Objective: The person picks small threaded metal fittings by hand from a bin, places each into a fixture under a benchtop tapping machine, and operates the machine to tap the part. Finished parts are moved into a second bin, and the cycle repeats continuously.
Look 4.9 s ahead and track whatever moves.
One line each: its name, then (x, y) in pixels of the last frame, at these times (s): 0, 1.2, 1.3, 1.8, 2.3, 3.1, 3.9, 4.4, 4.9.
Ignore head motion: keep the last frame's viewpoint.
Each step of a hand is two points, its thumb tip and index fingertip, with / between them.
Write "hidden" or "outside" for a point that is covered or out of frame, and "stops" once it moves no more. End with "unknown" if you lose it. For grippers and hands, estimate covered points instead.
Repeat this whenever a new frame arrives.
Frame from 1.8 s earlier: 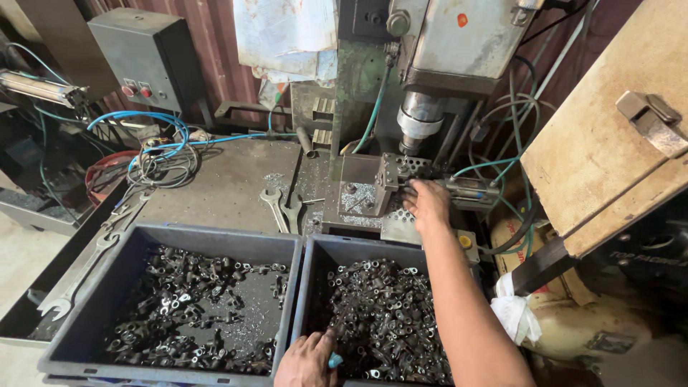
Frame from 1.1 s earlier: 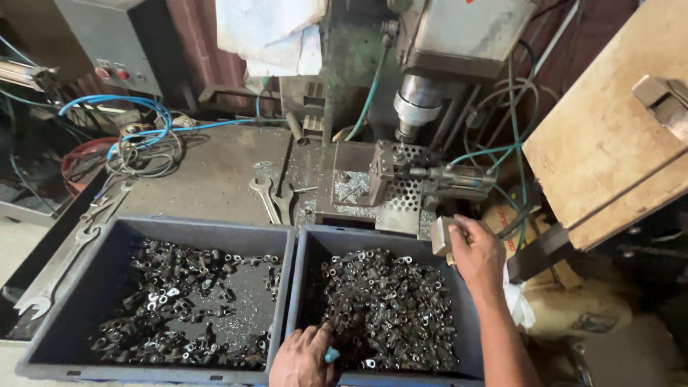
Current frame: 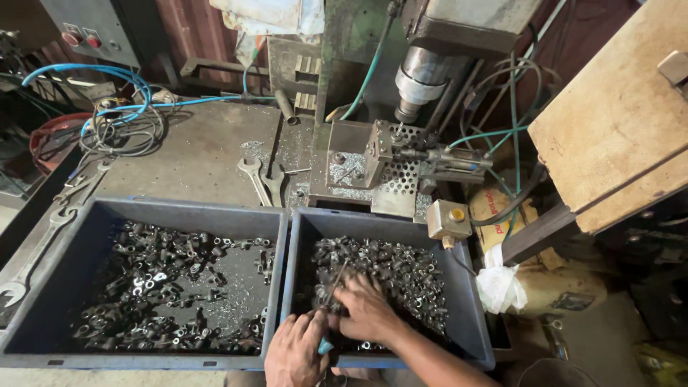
teal-handled screwdriver: (326, 312) (302, 291) (256, 274) (220, 242) (214, 244) (344, 285) (376, 163) (368, 157) (319, 309)
small dark metal fitting: hidden hidden hidden hidden hidden (365, 304) (447, 297) (443, 294) (418, 228)
left hand: (325, 351)/(321, 307) (301, 306)/(297, 287) (267, 281)/(263, 269) (217, 262)/(220, 262) (217, 265)/(216, 271) (351, 314)/(357, 300) (371, 172)/(370, 165) (369, 172)/(367, 170) (316, 333)/(323, 301)
right hand: (326, 319)/(333, 289) (399, 327)/(401, 306) (400, 325)/(403, 304) (390, 318)/(394, 293) (383, 312)/(388, 288) (362, 309)/(357, 299) (440, 301)/(442, 294) (442, 301)/(444, 290) (425, 240)/(420, 232)

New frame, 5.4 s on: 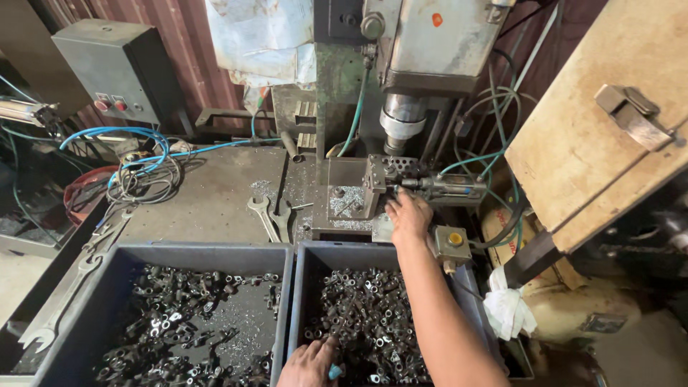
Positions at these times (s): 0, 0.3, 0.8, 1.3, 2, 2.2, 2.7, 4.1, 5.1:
teal-handled screwdriver: (332, 346) (333, 346) (336, 340) (225, 288) (167, 298) (164, 299) (213, 309) (322, 322) (381, 198)
small dark metal fitting: hidden hidden hidden hidden hidden hidden (252, 324) (473, 318) (461, 331)
left hand: (334, 372)/(332, 334) (333, 379)/(331, 336) (333, 375)/(335, 332) (237, 304)/(234, 288) (178, 317)/(175, 318) (180, 317)/(176, 314) (254, 325)/(255, 317) (317, 360)/(318, 312) (372, 202)/(364, 203)
right hand: (401, 187)/(403, 187) (396, 185)/(396, 183) (449, 242)/(455, 231) (462, 313)/(482, 286) (463, 346)/(475, 329) (461, 347)/(471, 332) (428, 346)/(436, 325) (468, 326)/(473, 312) (457, 342)/(460, 332)

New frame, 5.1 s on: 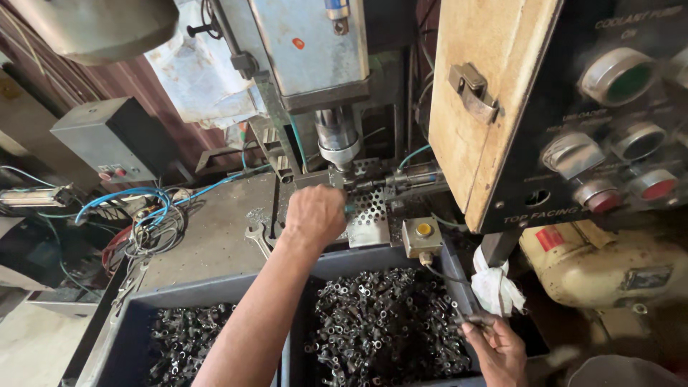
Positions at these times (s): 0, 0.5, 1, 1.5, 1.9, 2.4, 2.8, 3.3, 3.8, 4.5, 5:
teal-handled screwdriver: (346, 203) (350, 190) (320, 316) (343, 346) (348, 346) (349, 341) (284, 329) (215, 353) (225, 350) (241, 354) (224, 332)
small dark metal fitting: (364, 187) (362, 187) (365, 222) hidden hidden hidden hidden hidden hidden hidden hidden
small dark metal fitting: (464, 316) (467, 318) (454, 306) (365, 206) (361, 188) stops
left hand: (338, 210)/(332, 212) (334, 203)/(334, 210) (319, 324)/(323, 306) (344, 383)/(341, 342) (345, 376)/(344, 345) (348, 382)/(345, 340) (298, 337)/(295, 320) (223, 363)/(224, 364) (234, 358)/(231, 359) (240, 361)/(242, 354) (269, 351)/(262, 347)
right hand: (467, 327)/(469, 316) (467, 328)/(468, 318) (463, 305)/(461, 295) (375, 200)/(377, 198) (372, 184)/(375, 184) (419, 237)/(426, 217) (433, 259)/(445, 224) (473, 326)/(488, 298) (469, 335)/(481, 310) (466, 337)/(477, 313) (435, 342)/(441, 314)

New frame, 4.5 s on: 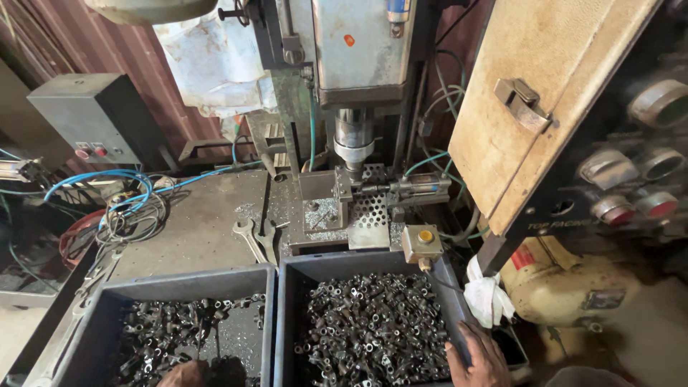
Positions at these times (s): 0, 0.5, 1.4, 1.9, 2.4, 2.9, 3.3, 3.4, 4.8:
teal-handled screwdriver: (217, 355) (206, 329) (318, 340) (319, 307) (344, 205) (325, 211) (315, 358) (318, 353) (329, 351)
small dark metal fitting: hidden (241, 350) (406, 349) (452, 320) (443, 327) (447, 325) (398, 266) (385, 249) (363, 190)
left hand: (216, 362)/(218, 355) (252, 352)/(244, 348) (324, 374)/(329, 340) (316, 325)/(315, 300) (333, 210)/(328, 212) (327, 226)/(329, 221) (317, 382)/(318, 349) (319, 381)/(319, 344) (336, 376)/(329, 338)
right hand: (449, 346)/(461, 324) (421, 349)/(429, 322) (407, 359)/(403, 341) (452, 330)/(453, 319) (442, 339)/(445, 327) (446, 335)/(447, 323) (411, 274)/(407, 265) (398, 256)/(395, 248) (380, 206)/(381, 199)

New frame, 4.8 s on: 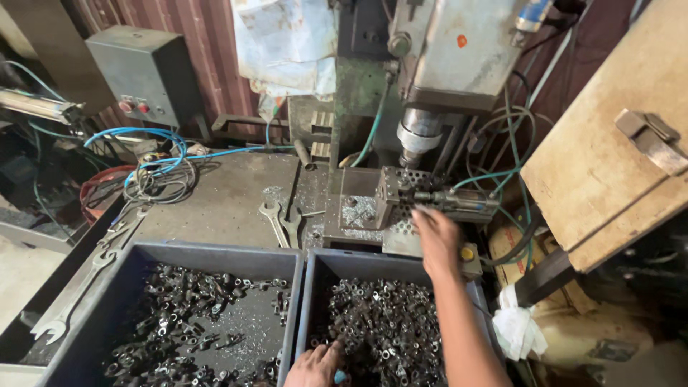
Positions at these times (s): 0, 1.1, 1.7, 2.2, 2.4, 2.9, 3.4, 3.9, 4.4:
teal-handled screwdriver: (338, 349) (169, 304) (169, 326) (217, 303) (308, 319) (334, 331) (334, 325) (331, 348) (360, 229)
small dark metal fitting: hidden hidden hidden (246, 332) (335, 357) (394, 366) (493, 337) (483, 340) (467, 341)
left hand: (341, 375)/(339, 335) (164, 323)/(172, 314) (163, 338)/(164, 339) (242, 338)/(246, 323) (329, 354)/(324, 349) (351, 364)/(348, 343) (330, 369)/(325, 319) (328, 379)/(331, 340) (350, 249)/(356, 235)
right hand: (417, 215)/(418, 207) (472, 362)/(493, 342) (473, 369)/(487, 352) (437, 360)/(447, 338) (373, 381)/(375, 347) (391, 376)/(390, 354) (489, 341)/(497, 329) (474, 343)/(486, 329) (457, 349)/(465, 333)

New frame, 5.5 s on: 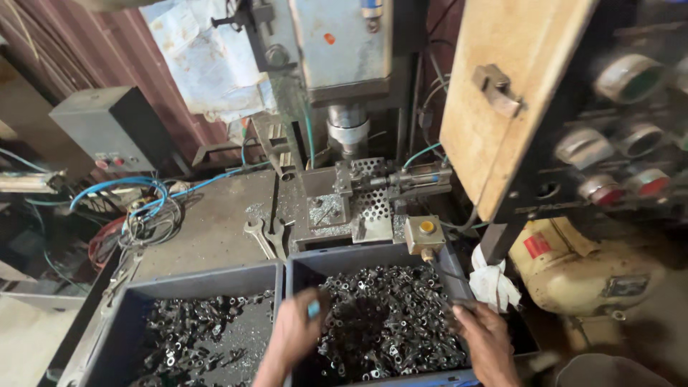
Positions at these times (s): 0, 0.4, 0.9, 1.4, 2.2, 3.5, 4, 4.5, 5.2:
teal-handled screwdriver: (320, 297) (335, 346) (342, 353) (343, 350) (340, 343) (173, 312) (178, 339) (182, 347) (177, 327)
small dark metal fitting: (453, 305) (374, 216) (376, 189) (375, 188) (373, 182) stops
left hand: (322, 306)/(323, 298) (336, 373)/(335, 339) (341, 365)/(340, 341) (340, 358)/(340, 338) (346, 354)/(341, 325) (179, 335)/(182, 325) (185, 348)/(186, 354) (188, 356)/(189, 367) (202, 348)/(199, 341)
right hand: (456, 310)/(451, 302) (385, 218)/(385, 213) (381, 186)/(386, 188) (382, 185)/(384, 185) (388, 216)/(392, 203) (463, 314)/(474, 295) (471, 325)/(480, 312) (469, 329)/(476, 316) (464, 329)/(471, 312)

